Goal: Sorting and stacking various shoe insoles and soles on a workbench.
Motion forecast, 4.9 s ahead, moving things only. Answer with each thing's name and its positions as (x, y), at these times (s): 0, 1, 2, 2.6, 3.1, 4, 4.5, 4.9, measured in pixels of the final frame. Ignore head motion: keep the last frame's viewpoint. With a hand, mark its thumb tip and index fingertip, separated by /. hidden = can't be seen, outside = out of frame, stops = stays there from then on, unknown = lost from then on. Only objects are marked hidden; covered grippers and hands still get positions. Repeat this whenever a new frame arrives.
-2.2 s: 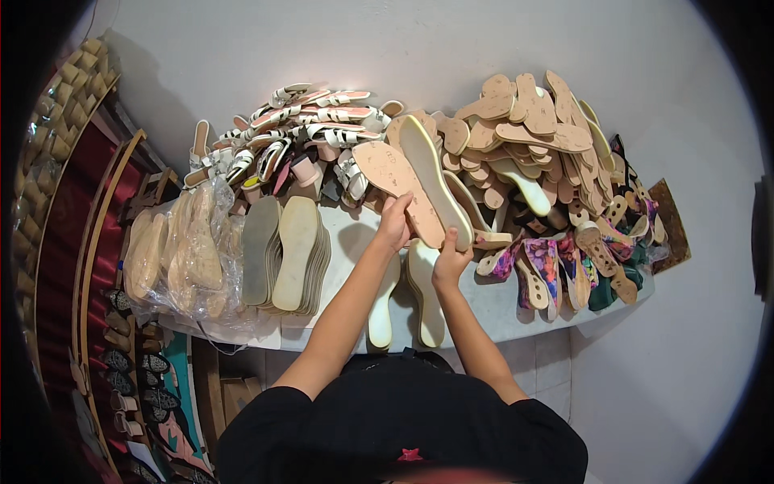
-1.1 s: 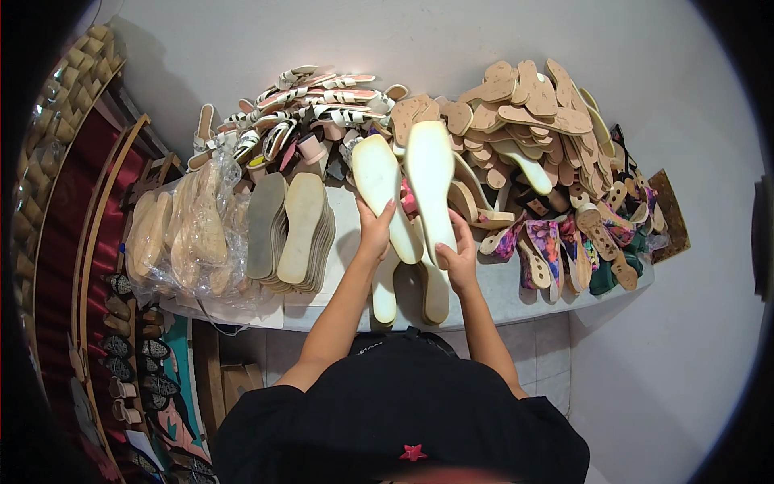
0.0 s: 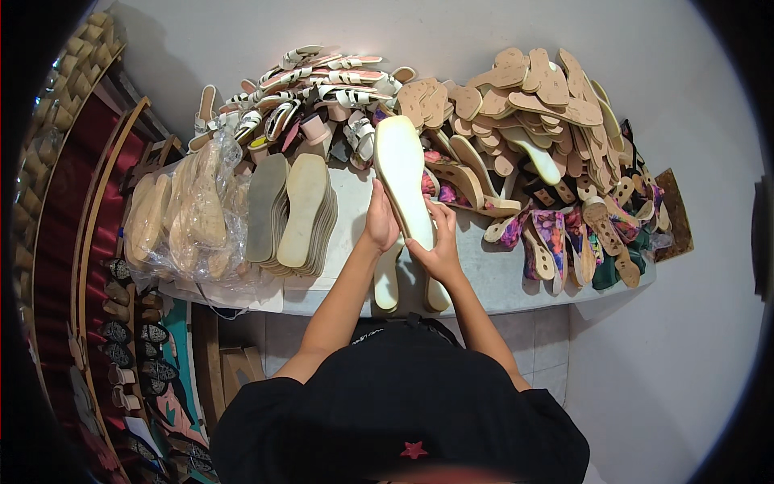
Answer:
white sole with tan underside: (405, 180) (401, 222) (381, 246) (384, 248) (384, 254) (384, 248) (388, 268) (388, 268)
left hand: (372, 177)/(409, 172) (401, 225)/(398, 203) (381, 238)/(384, 227) (381, 253)/(366, 236) (383, 262)/(364, 242) (399, 272)/(370, 234) (399, 225)/(399, 219) (408, 224)/(405, 204)
right hand: (409, 242)/(427, 201) (433, 183)/(440, 164) (385, 201)/(386, 185) (385, 209)/(384, 190) (385, 219)/(386, 202) (385, 214)/(374, 200) (404, 168)/(412, 140) (399, 145)/(405, 119)

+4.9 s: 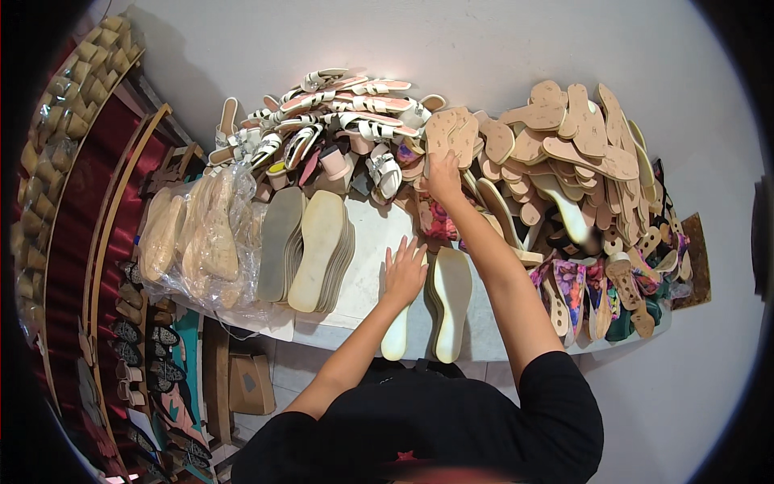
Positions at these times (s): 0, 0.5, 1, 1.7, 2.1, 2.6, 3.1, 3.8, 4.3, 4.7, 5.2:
white sole with tan underside: (440, 136) (462, 152) (417, 208) (410, 202) (404, 216) (422, 229) (400, 286) (404, 289) (405, 289) (404, 291) (398, 290)
white sole with size mark: (461, 134) (493, 133) (439, 173) (435, 210) (427, 223) (477, 210) (472, 272) (456, 289) (453, 293) (451, 299) (451, 299)
left hand: (425, 266)/(424, 245) (428, 261)/(426, 245) (415, 205)/(436, 203) (418, 231)/(446, 229) (403, 225)/(446, 223) (400, 226)/(434, 222) (389, 277)/(386, 268) (394, 282)/(389, 269) (401, 292)/(383, 266) (399, 284)/(390, 254) (377, 341)/(370, 275)
right hand: (423, 180)/(432, 152) (491, 152)/(492, 146) (443, 256)/(446, 242) (423, 282)/(445, 253) (423, 289)/(448, 260) (468, 275)/(486, 250) (456, 312)/(479, 291) (444, 330)/(477, 305) (445, 331)/(476, 307) (396, 336)/(424, 302) (382, 335)/(412, 303)

